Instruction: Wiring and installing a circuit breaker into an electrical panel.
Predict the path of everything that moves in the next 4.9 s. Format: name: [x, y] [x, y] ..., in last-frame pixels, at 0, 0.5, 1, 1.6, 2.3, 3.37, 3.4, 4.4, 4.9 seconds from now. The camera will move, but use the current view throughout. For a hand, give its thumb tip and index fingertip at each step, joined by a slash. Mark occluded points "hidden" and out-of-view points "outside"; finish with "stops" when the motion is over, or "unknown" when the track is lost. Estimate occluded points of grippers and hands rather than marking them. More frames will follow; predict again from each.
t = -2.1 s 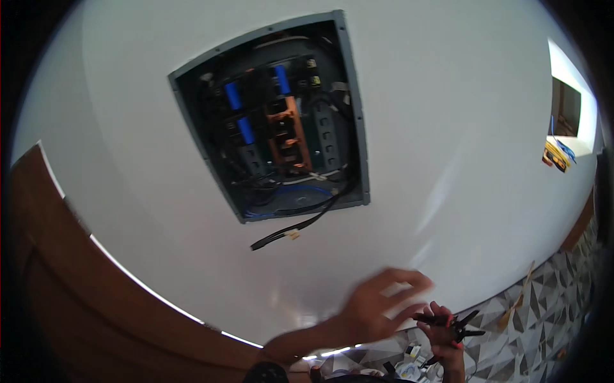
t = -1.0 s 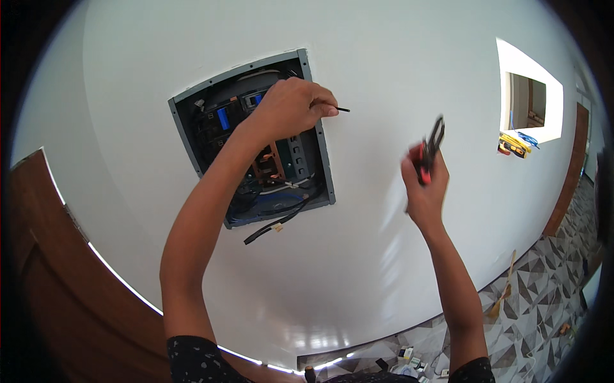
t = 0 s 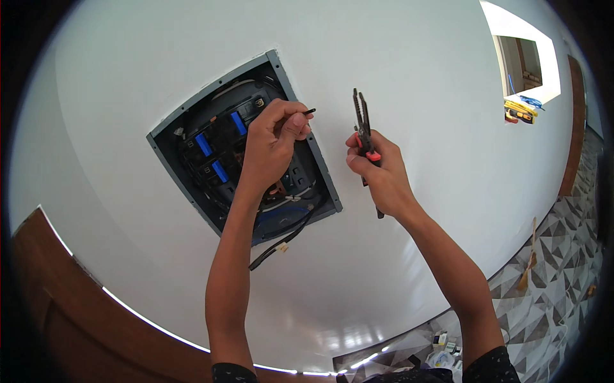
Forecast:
red and black wire stripper: [366, 142] [353, 145] [353, 146] [352, 146] [355, 149] [379, 153] [381, 153] [386, 178] [356, 169]
black wire with gray tape tag: [306, 113] [337, 119] [337, 121] [336, 121] [332, 123] [295, 130] [306, 136] [296, 119] [296, 119]
black wire: hidden hidden hidden hidden hidden hidden hidden [307, 157] [341, 139]
left hand: [305, 111]/[308, 115] [332, 121]/[332, 119] [333, 123]/[333, 119] [331, 122]/[330, 120] [349, 136]/[328, 137] [340, 143]/[296, 141] [338, 135]/[293, 137] [301, 152]/[302, 146] [341, 144]/[334, 141]
right hand: [350, 157]/[351, 152] [341, 163]/[332, 164] [342, 164]/[338, 166] [338, 164]/[339, 164] [344, 164]/[353, 168] [352, 166]/[355, 163] [360, 162]/[363, 158] [370, 192]/[362, 177] [345, 182]/[333, 180]

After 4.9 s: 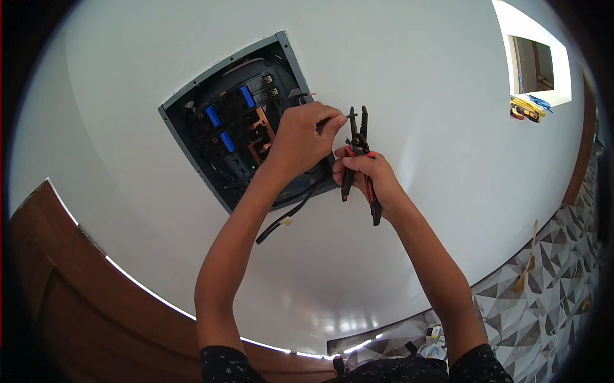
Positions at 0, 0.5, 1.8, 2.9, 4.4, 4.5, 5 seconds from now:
black wire: [345, 117] [347, 119] [345, 118] [339, 126] stops
left hand: [345, 121]/[338, 118] [345, 122]/[343, 118] [343, 120]/[341, 118] [348, 148]/[315, 140] [346, 133]/[349, 128] stops
right hand: [347, 158]/[336, 156] [348, 157]/[337, 155] [346, 158]/[346, 160] [343, 171]/[344, 170] [347, 160]/[341, 156] stops

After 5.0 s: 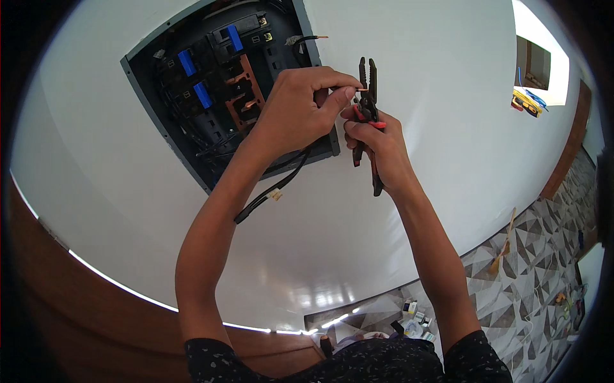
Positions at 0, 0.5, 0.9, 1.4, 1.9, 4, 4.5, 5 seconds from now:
red and black wire stripper: [368, 111] [367, 111] [364, 112] [367, 113] [379, 112] [376, 86] stops
black wire with gray tape tag: [308, 38] [308, 38] [308, 38] [308, 38] [308, 38] [343, 64] stops
black wire: [341, 90] [338, 90] [337, 90] [338, 92] [331, 86] [332, 112] stops
left hand: [353, 93]/[353, 86] [353, 93]/[354, 86] [349, 93]/[350, 87] [351, 95]/[352, 88] [335, 90]/[339, 81] [359, 65]/[358, 59] stops
right hand: [349, 123]/[342, 121] [347, 123]/[344, 122] [347, 124]/[339, 119] [346, 127]/[346, 128] [361, 123]/[355, 123] [358, 99]/[353, 100] stops

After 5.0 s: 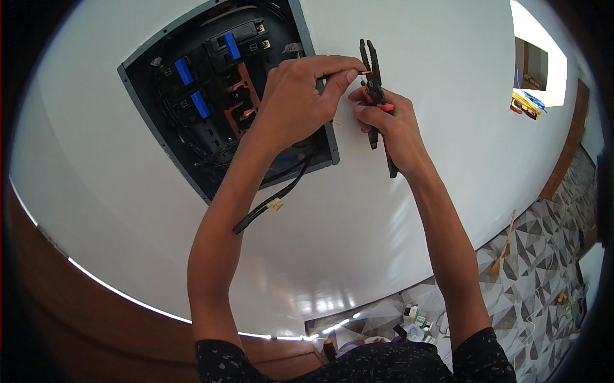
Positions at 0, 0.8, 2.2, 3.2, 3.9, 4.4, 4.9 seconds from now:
red and black wire stripper: [375, 95] [397, 112] [458, 274] [445, 371] [440, 364] hidden hidden
black wire with gray tape tag: [341, 74] [333, 67] hidden hidden hidden [328, 56] [328, 56]
left hand: [357, 74]/[357, 66] [328, 71]/[340, 59] [475, 217]/[463, 148] [416, 374]/[415, 372] [423, 366]/[422, 366] [432, 344]/[430, 340] [460, 315]/[459, 310]
right hand: [357, 109]/[352, 107] [380, 124]/[368, 112] [449, 277]/[459, 282] [444, 374]/[449, 377] [439, 372]/[443, 372] [440, 367]/[443, 364] [459, 336]/[459, 337]

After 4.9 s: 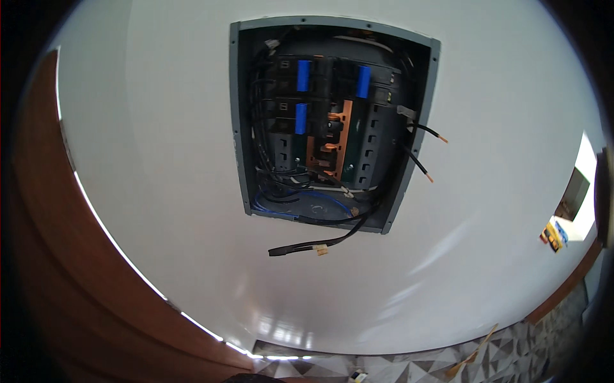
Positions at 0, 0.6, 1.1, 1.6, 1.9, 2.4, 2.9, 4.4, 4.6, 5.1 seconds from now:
black wire with gray tape tag: [427, 129] [427, 129] [427, 129] [414, 109] [413, 98] [410, 97] [409, 97] [401, 108] [405, 108] [404, 102]
left hand: outside outside [403, 179]/[419, 172] [407, 111]/[412, 106] [405, 102]/[412, 100] [399, 99]/[409, 99] [402, 100]/[406, 101] [398, 110]/[398, 103] [401, 110]/[400, 104] [403, 105]/[406, 101]
right hand: outside outside [484, 261]/[483, 255] [433, 118]/[425, 106] [428, 106]/[419, 94] [425, 104]/[418, 97] [421, 104]/[418, 101] [415, 124]/[419, 109] [421, 122]/[423, 109] [415, 111]/[422, 109]

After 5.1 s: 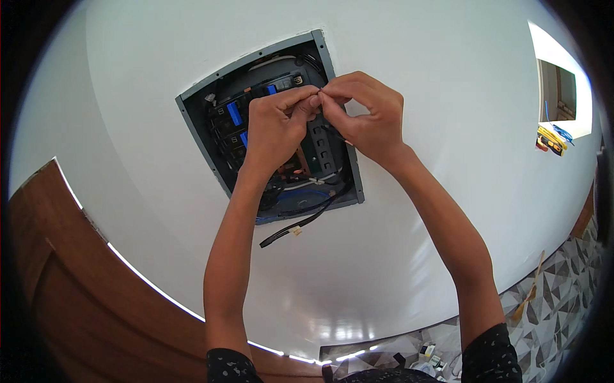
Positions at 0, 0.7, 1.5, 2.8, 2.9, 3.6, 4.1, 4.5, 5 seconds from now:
black wire with gray tape tag: [319, 93] [321, 99] [317, 101] hidden hidden [330, 96] [337, 103] [339, 105] [339, 95]
left hand: [316, 97]/[320, 92] [309, 107]/[324, 99] [315, 103]/[326, 92] [279, 105]/[281, 106] [270, 106]/[272, 106] [330, 102]/[330, 95] [337, 109]/[338, 98] [334, 111]/[337, 101] [335, 103]/[337, 95]
right hand: [324, 97]/[328, 93] [336, 98]/[328, 90] [328, 100]/[324, 100] [308, 111]/[310, 97] [291, 113]/[296, 97] [341, 103]/[340, 96] [347, 109]/[347, 104] [347, 113]/[344, 105] [351, 101]/[351, 97]

